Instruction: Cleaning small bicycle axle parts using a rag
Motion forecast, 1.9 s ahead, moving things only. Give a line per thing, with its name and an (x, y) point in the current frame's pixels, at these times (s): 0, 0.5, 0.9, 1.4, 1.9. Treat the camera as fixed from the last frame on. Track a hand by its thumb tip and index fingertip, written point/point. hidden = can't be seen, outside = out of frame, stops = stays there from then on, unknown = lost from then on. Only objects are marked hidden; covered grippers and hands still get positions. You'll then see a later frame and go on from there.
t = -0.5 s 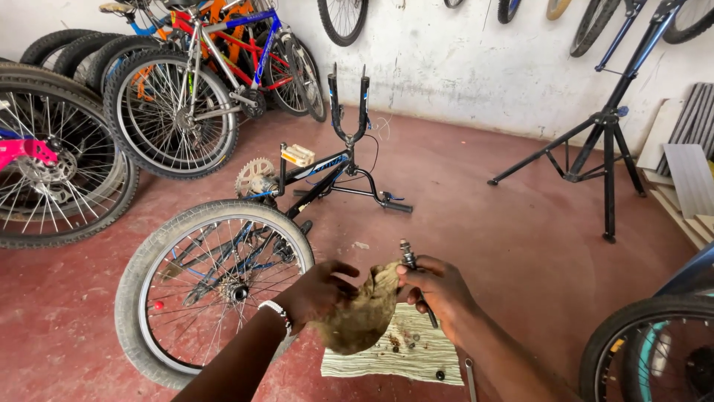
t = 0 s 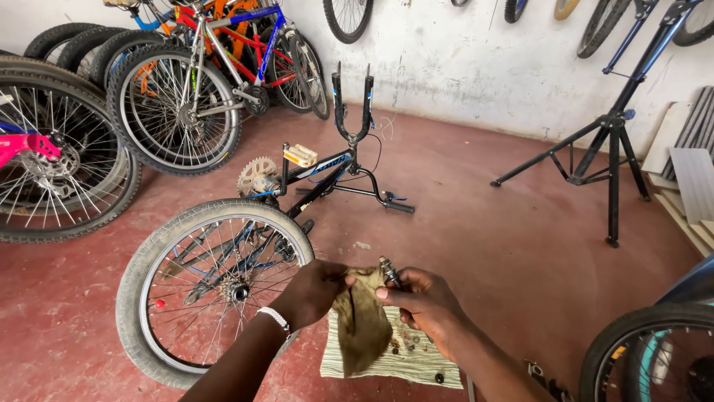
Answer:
dirty olive rag: (363, 316) (343, 309) (369, 313) (358, 297) (356, 302)
metal bicycle axle: (397, 288) (395, 281) (397, 268) (401, 270) (407, 283)
left hand: (351, 280)/(354, 285) (335, 256)/(337, 269) (347, 286)/(350, 308) (340, 276)/(340, 271) (344, 237)/(357, 231)
right hand: (382, 295)/(389, 294) (379, 286)/(383, 286) (387, 274)/(393, 283) (392, 274)/(394, 277) (385, 268)/(379, 272)

